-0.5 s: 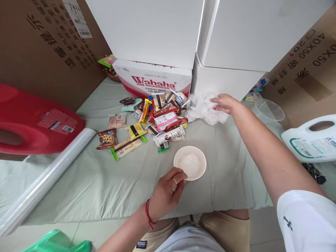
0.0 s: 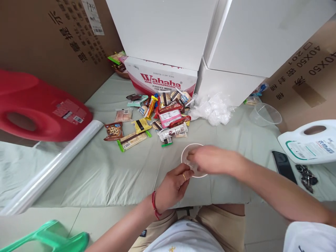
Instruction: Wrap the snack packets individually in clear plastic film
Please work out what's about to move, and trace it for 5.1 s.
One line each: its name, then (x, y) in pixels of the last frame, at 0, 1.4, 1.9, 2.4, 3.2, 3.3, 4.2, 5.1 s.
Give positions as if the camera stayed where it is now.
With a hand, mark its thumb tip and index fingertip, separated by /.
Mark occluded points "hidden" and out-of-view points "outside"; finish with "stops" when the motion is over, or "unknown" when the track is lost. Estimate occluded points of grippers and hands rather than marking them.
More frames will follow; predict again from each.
white paper cup: (195, 160) (278, 106) (262, 105) (266, 109) (255, 98) (255, 100) (259, 104) (259, 104)
sheet of clear plastic film: (191, 165) hidden hidden hidden hidden hidden (204, 160) (192, 185)
left hand: (188, 176)/(197, 179) (172, 176)/(175, 171) (168, 174)/(170, 173) (168, 176)/(172, 174) unknown
right hand: (197, 163)/(192, 163) (278, 113)/(281, 110) (269, 108)/(258, 111) (263, 113)/(267, 110) (253, 107)/(261, 99) (255, 106)/(261, 99) (210, 176)/(209, 182) (197, 187)/(196, 188)

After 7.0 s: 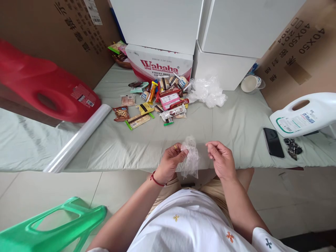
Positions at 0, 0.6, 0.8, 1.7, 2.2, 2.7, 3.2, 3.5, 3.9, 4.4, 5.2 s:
sheet of clear plastic film: (190, 155) (191, 147) (192, 149) (196, 152) (190, 154) (194, 144) (194, 146) (195, 143) (192, 143) (195, 144) (197, 141)
left hand: (190, 151)/(184, 154) (195, 158)/(192, 154) (185, 150)/(183, 153) (180, 143)/(174, 150) (184, 143)/(179, 145) (171, 134)/(163, 134) (198, 149)/(197, 153) (202, 151)/(203, 154) (168, 154)/(166, 156) (190, 137)/(184, 140) (173, 128)/(173, 135)
right hand: (210, 146)/(205, 148) (195, 155)/(197, 158) (205, 151)/(205, 154) (210, 151)/(210, 144) (197, 142)/(195, 143) (219, 147)/(217, 146) (210, 163)/(205, 157) (204, 146)/(205, 135) (208, 137)/(208, 140) (206, 139)/(205, 141) (203, 133)/(201, 125)

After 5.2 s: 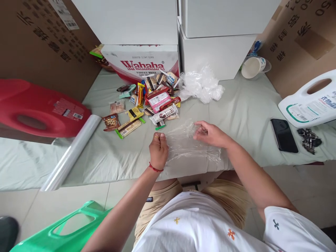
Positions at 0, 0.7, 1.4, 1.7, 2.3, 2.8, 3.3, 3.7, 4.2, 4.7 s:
sheet of clear plastic film: (190, 145) (193, 145) (199, 153) (198, 153) (190, 137) (183, 141) (182, 129) (186, 128) (178, 151) (189, 127)
left hand: (162, 133)/(164, 140) (175, 148)/(174, 143) (194, 144)/(189, 134) (192, 138)/(188, 142) (170, 125)/(170, 133) (167, 129)/(168, 131) (184, 157)/(189, 150) (187, 149)/(196, 141) (157, 177)/(163, 171) (147, 141)/(154, 139)
right hand: (195, 136)/(194, 126) (190, 118)/(194, 122) (197, 119)/(199, 124) (199, 119)/(200, 123) (203, 111)/(202, 111) (171, 128)/(181, 129) (162, 124)/(169, 125) (169, 120)/(174, 122) (176, 118)/(172, 121) (163, 121)/(160, 126)

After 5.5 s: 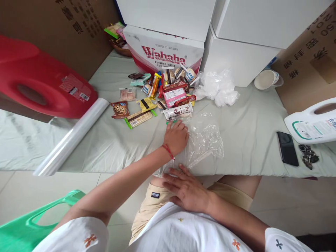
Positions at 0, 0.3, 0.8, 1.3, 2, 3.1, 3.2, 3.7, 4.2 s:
sheet of clear plastic film: (197, 145) (191, 151) (195, 149) (195, 148) (188, 152) stops
white snack bar packet with a slim red packet: (178, 111) (178, 111) (195, 99) (194, 95) (193, 139) (186, 140) (185, 140) (183, 141) (185, 144)
left hand: (187, 132)/(187, 130) (187, 140)/(188, 130) (188, 147)/(188, 134) (189, 146)/(186, 131) (173, 139)/(176, 130) (171, 140)/(173, 129) stops
right hand: (169, 200)/(162, 188) (187, 128)/(180, 124) (197, 105)/(196, 100) (196, 106)/(196, 101) (199, 143)/(196, 137) (194, 142)/(188, 136) (196, 141)/(191, 138) (188, 143)/(183, 134) (186, 107)/(184, 106)

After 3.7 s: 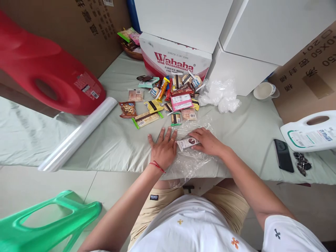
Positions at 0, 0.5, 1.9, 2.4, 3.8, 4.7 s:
sheet of clear plastic film: (192, 154) (192, 154) (192, 154) (192, 154) (191, 140) (200, 139)
dark red snack packet: (182, 92) (182, 92) (189, 140) (196, 137) stops
left hand: (176, 141)/(177, 130) (175, 141)/(177, 131) (175, 141)/(176, 131) (174, 140)/(176, 130) (166, 141)/(164, 148) (192, 135)/(192, 138)
right hand: (193, 145)/(188, 136) (193, 111)/(191, 110) (194, 140)/(186, 137) (201, 166)/(196, 152) (204, 134)/(205, 137) (205, 122)/(205, 125)

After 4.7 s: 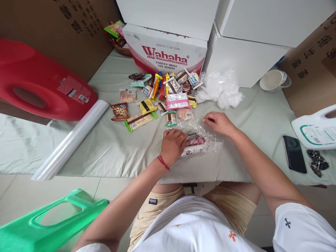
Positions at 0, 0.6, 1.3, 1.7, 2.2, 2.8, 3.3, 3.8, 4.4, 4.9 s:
sheet of clear plastic film: (197, 140) (193, 145) (186, 150) (185, 153) (183, 156) (187, 154) (195, 152) (201, 154) (205, 150) (208, 151)
white snack bar packet with a slim red packet: (194, 150) (194, 150) (182, 158) (183, 160) (180, 162) (181, 159) (185, 159) (190, 159) (201, 155) (201, 155)
dark red snack packet: (195, 141) (195, 141) (184, 145) (182, 147) (181, 151) (180, 147) (182, 146) (190, 146) (199, 145) (199, 146)
left hand: (187, 137)/(188, 139) (187, 140)/(188, 142) (174, 143)/(170, 125) (159, 155)/(162, 160) (173, 152)/(172, 153) (176, 147)/(169, 148) (186, 154)/(188, 146) (182, 152)/(187, 142) (190, 154)/(193, 140) (190, 154)/(193, 140)
right hand: (202, 121)/(203, 124) (195, 134)/(197, 134) (197, 152)/(191, 157) (199, 153)/(193, 158) (195, 160)/(199, 163) (184, 152)/(176, 150) (192, 151)/(180, 142) (191, 150)/(181, 148) (219, 142)/(220, 143) (224, 143)/(223, 143)

